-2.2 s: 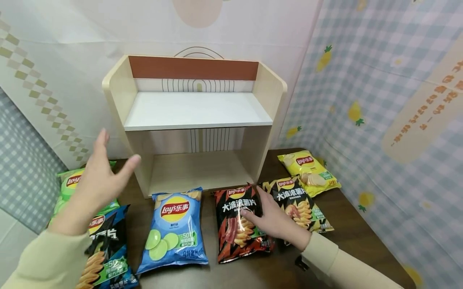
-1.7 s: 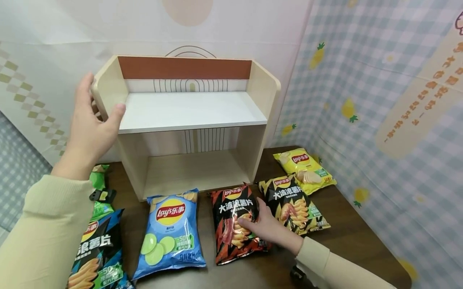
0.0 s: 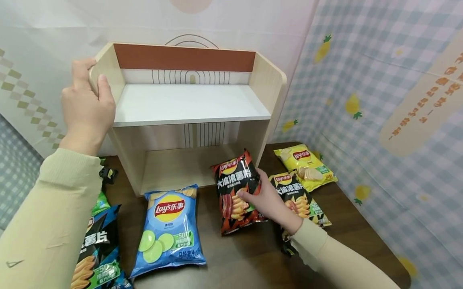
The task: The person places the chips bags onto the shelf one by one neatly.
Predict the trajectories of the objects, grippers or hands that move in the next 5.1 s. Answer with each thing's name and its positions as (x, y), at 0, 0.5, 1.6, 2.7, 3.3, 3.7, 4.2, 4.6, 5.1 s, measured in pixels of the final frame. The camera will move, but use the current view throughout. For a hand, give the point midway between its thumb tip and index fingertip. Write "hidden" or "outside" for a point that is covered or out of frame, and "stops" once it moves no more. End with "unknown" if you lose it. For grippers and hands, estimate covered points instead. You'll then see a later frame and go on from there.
red and black chips bag: (237, 193) (228, 159) (226, 162) (227, 157) stops
blue lime chips bag: (169, 230) (169, 230) (169, 230) (169, 230) (169, 230) (169, 230) (169, 230) (170, 229) (181, 227)
right hand: (250, 178) (237, 149) (236, 150) (222, 171) (225, 176) (216, 195) (195, 220) (190, 224) (207, 223)

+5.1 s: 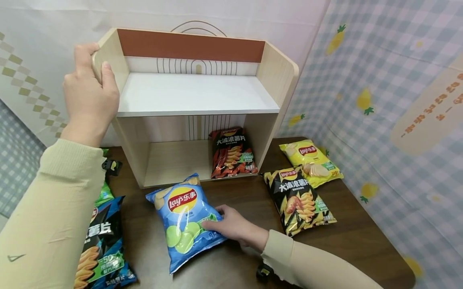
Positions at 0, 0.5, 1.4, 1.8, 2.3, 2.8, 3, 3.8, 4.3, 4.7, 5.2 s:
blue lime chips bag: (185, 219) (193, 218) (193, 212) (199, 175) (200, 161) (198, 163) (197, 163) (200, 153) stops
right hand: (211, 216) (216, 222) (215, 215) (213, 185) (217, 171) (205, 179) (197, 178) (205, 171) (203, 172) (207, 180) (249, 184)

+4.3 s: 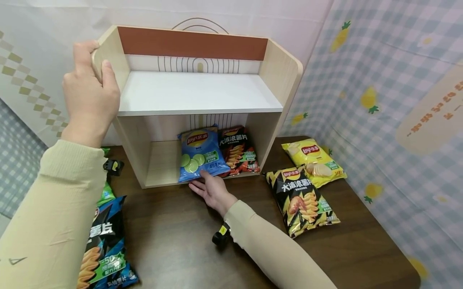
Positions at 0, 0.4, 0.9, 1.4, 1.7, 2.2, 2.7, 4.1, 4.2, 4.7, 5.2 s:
black and yellow chips bag: (300, 199) (300, 199) (300, 199) (300, 199) (297, 199) (293, 201) (291, 205) (292, 203) (292, 203) (289, 204) (278, 209)
right hand: (205, 171) (209, 180) (251, 184) (301, 182) (305, 185) (298, 190) (304, 192) (306, 212) (306, 212) (307, 211) (296, 216)

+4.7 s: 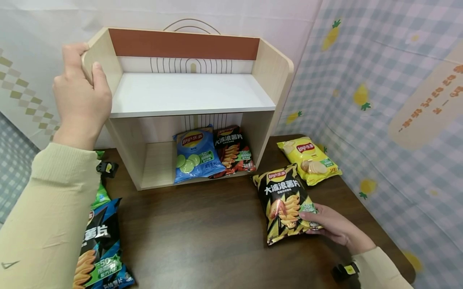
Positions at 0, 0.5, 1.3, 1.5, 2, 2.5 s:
black and yellow chips bag: (286, 202) (274, 208) (219, 212) (208, 206) (188, 194) (165, 173)
right hand: (303, 209) (293, 214) (239, 214) (227, 210) (205, 200) (184, 179)

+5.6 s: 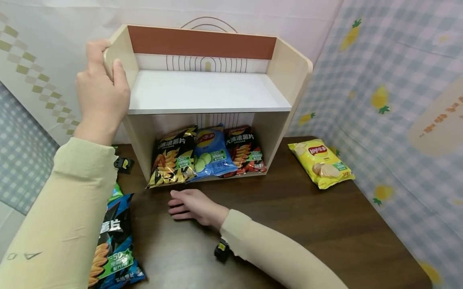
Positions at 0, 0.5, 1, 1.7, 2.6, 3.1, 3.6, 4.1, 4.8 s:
yellow chips bag: (321, 162) (321, 162) (321, 162) (321, 161) (307, 175) stops
right hand: (173, 194) (239, 188) (295, 165) (314, 158) (308, 171) (324, 177) (320, 187) (314, 182) (316, 180)

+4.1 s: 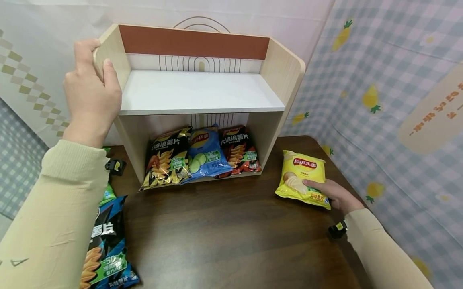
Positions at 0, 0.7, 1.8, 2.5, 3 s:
yellow chips bag: (303, 178) (302, 178) (302, 184) (293, 182) (272, 149)
right hand: (308, 181) (310, 179) (315, 185) (309, 183) (289, 153)

